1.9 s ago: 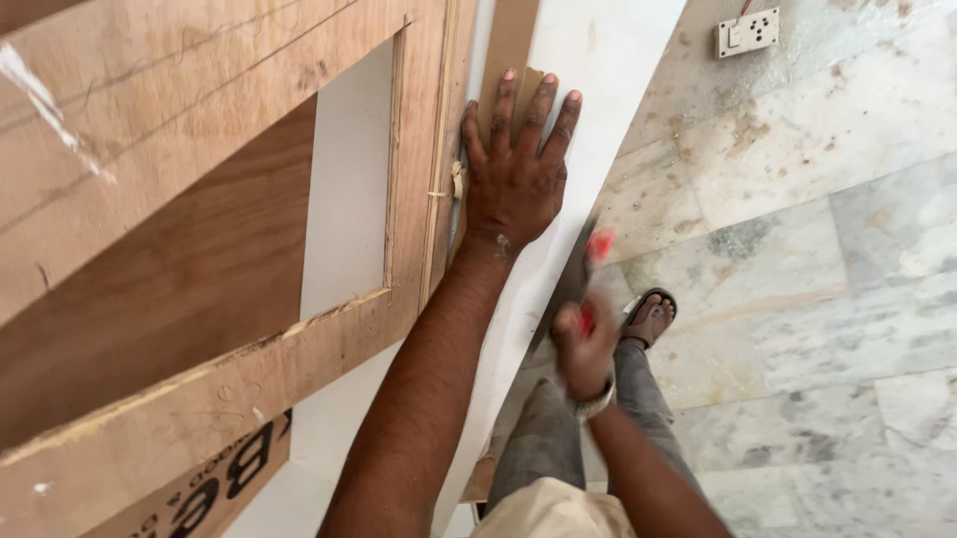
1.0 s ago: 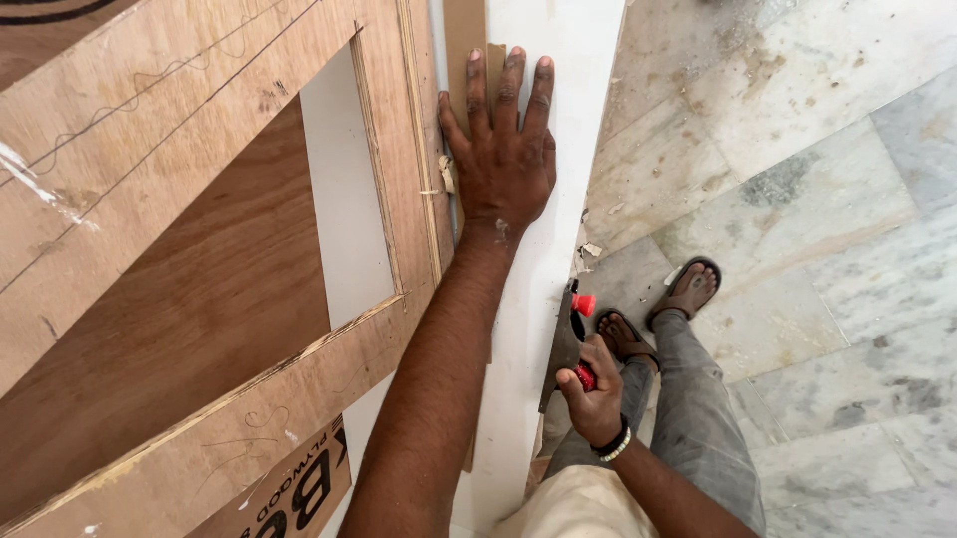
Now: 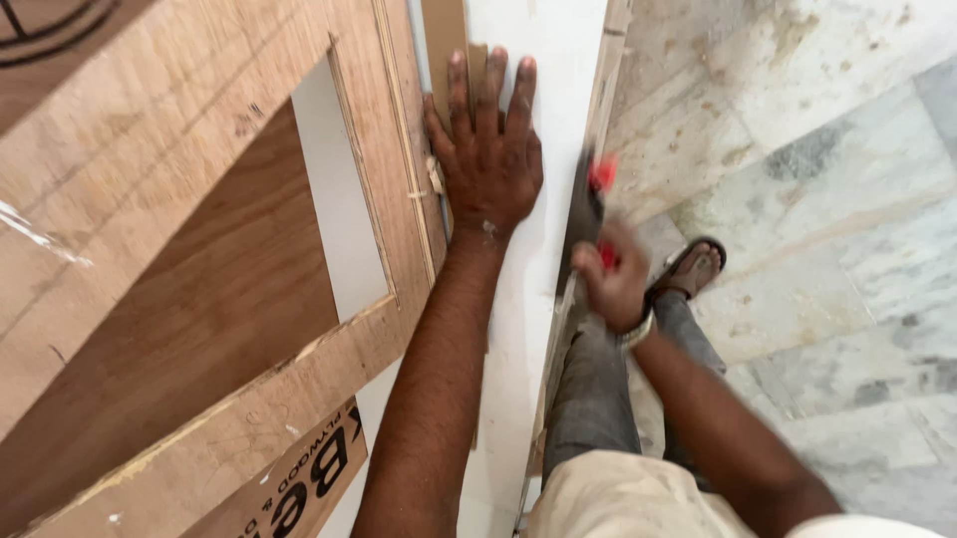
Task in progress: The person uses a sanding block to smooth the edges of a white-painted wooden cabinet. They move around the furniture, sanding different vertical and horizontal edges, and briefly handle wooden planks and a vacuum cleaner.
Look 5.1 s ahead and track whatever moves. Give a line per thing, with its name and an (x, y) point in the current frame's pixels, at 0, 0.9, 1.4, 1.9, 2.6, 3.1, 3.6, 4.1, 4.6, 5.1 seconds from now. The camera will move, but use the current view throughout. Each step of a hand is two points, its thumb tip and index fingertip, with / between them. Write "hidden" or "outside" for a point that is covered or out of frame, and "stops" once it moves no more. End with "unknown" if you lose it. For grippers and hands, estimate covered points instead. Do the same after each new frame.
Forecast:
metal hand plane with red handles: (588, 221) (625, 15) (572, 294) (668, 217) (820, 95) (603, 113) outside outside outside outside
small grey handheld tool: hidden hidden hidden hidden (536, 71) outside outside outside outside outside
left hand: (523, 127)/(523, 59) (523, 136)/(524, 67) (525, 136)/(527, 66) (528, 122)/(527, 56) (567, 34)/outside outside outside outside outside outside
right hand: (573, 255)/(595, 235) (625, 16)/(629, 23) (561, 313)/(575, 296) unknown

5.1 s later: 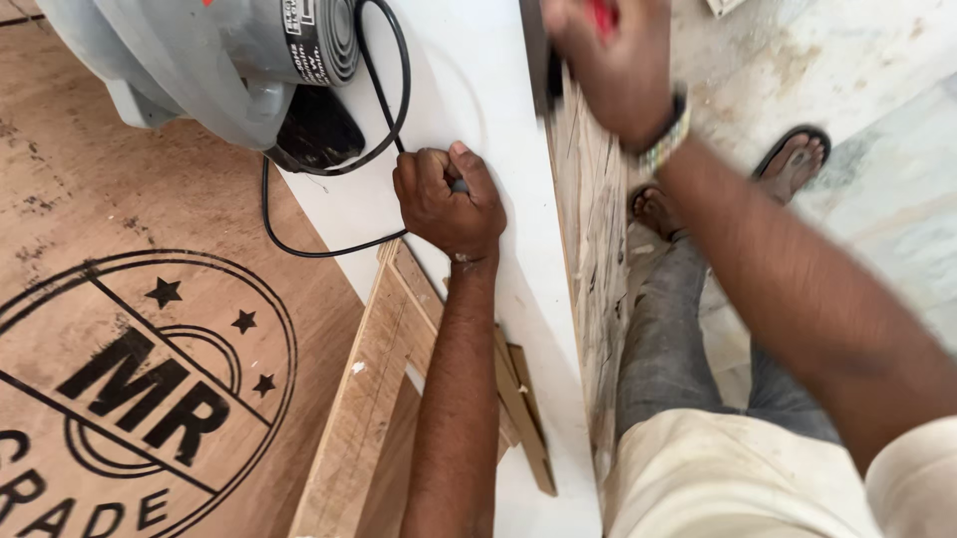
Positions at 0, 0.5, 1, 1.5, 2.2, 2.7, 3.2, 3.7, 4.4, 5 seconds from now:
metal hand plane with red handles: (544, 37) (570, 200) (579, 312) (569, 119) (574, 212) (572, 221) (573, 281) (555, 29) outside outside
right hand: (561, 49)/(582, 31) (575, 253)/(570, 209) (575, 347)/(576, 303) (565, 167)/(585, 160) (591, 257)/(587, 235) (586, 258)/(592, 242) (577, 314)/(577, 275) (568, 77)/(577, 69) outside outside

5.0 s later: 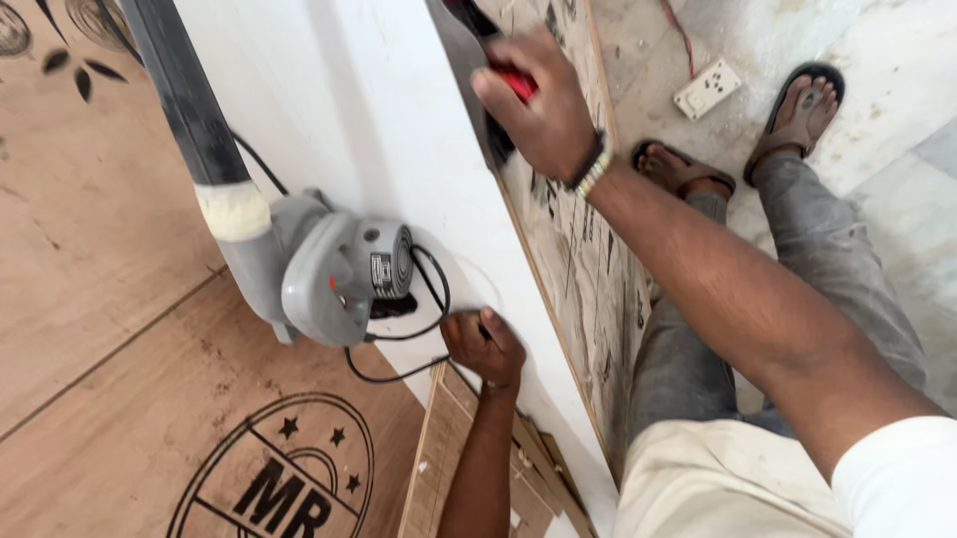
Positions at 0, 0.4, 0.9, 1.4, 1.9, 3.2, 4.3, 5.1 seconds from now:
metal hand plane with red handles: (476, 67) (547, 286) outside (485, 62) (515, 170) outside (511, 136) (480, 62)
small grey handheld tool: (486, 332) (313, 76) outside stops
left hand: (482, 307)/(488, 327) (301, 9)/(328, 56) outside outside outside outside outside outside
right hand: (480, 87)/(495, 66) (551, 311)/(551, 281) outside (491, 95)/(508, 43) (514, 213)/(515, 173) outside (508, 163)/(546, 169) (479, 82)/(525, 98)

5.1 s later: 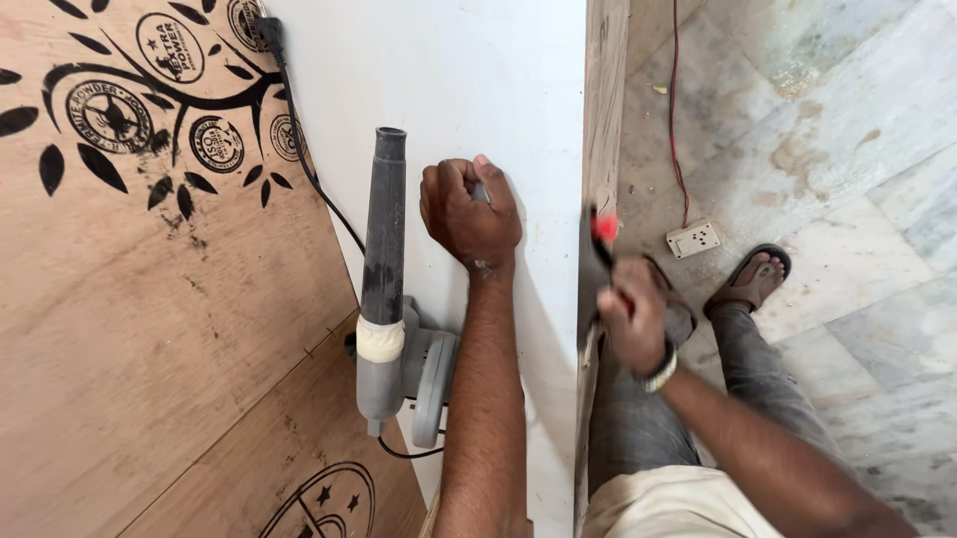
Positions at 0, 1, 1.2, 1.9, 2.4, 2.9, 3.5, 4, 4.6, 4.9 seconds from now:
metal hand plane with red handles: (597, 272) (599, 126) outside outside (599, 166) outside outside (604, 174) outside (603, 124)
small grey handheld tool: (478, 193) (476, 185) (502, 78) outside outside outside outside outside outside outside
left hand: (482, 158)/(478, 182) (478, 152)/(477, 178) (510, 43)/(511, 76) outside outside outside outside outside outside outside
right hand: (603, 298)/(617, 299) (601, 153)/(622, 172) outside outside (588, 192)/(606, 174) outside outside (592, 192)/(612, 189) outside (596, 138)/(604, 117)

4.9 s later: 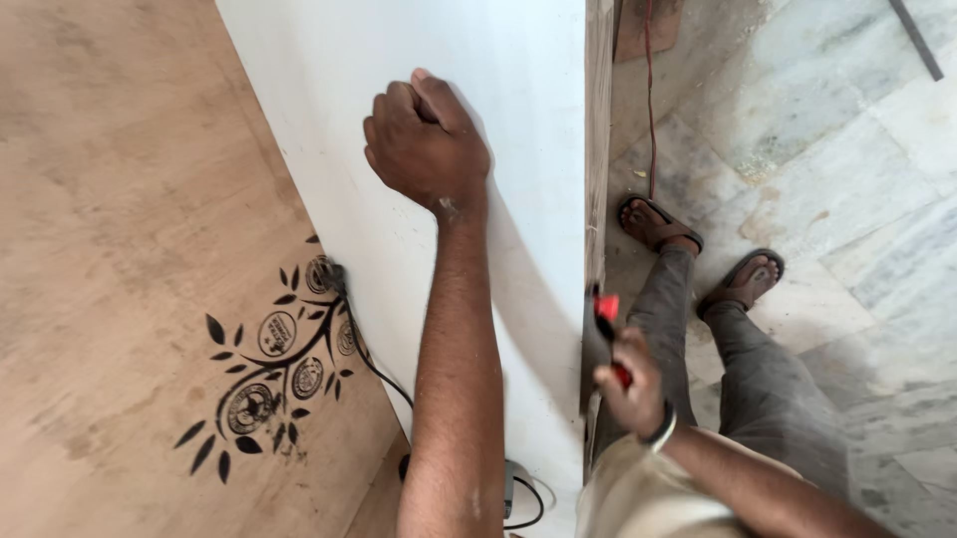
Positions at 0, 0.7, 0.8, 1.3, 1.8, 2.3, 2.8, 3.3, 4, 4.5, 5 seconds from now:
metal hand plane with red handles: (598, 347) (608, 275) (605, 220) outside outside (605, 159) outside outside (613, 42) (612, 212) outside
small grey handheld tool: (426, 112) outside outside outside outside outside outside outside outside stops
left hand: (417, 72)/(433, 118) outside/(418, 9) outside outside outside outside outside outside outside outside outside
right hand: (595, 368)/(599, 332) (599, 291)/(612, 275) (597, 247)/(615, 238) outside outside (579, 186)/(599, 165) outside outside (594, 83)/(620, 69) (592, 230)/(608, 201) outside

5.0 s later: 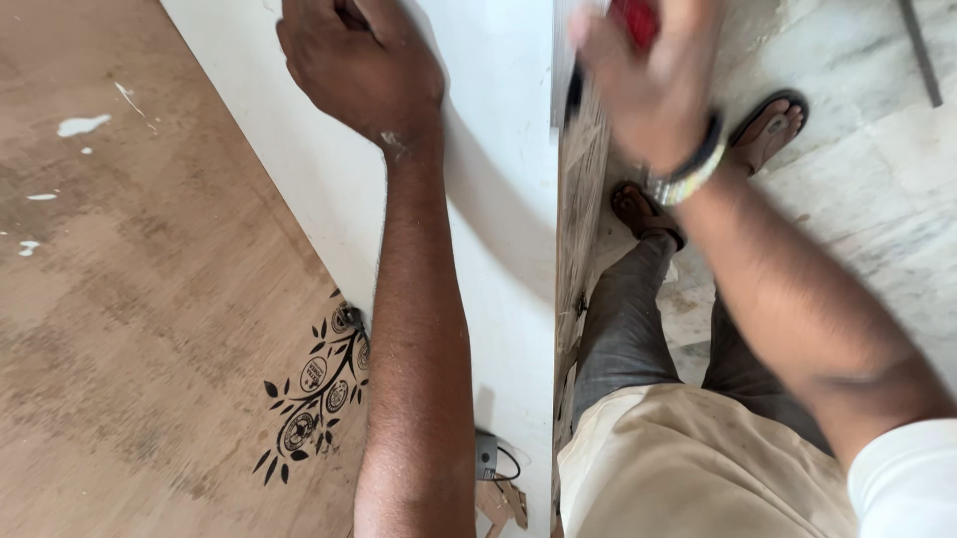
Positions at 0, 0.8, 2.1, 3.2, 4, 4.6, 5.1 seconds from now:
metal hand plane with red handles: (576, 52) outside outside outside outside (956, 120) outside
blue and red electrical wire: (635, 57) (635, 57) (635, 57) (635, 57) (635, 57) outside outside
left hand: outside/(370, 31) outside/(376, 26) outside/(376, 27) outside outside outside outside
right hand: (578, 79)/(599, 36) outside (560, 32)/outside outside outside outside outside

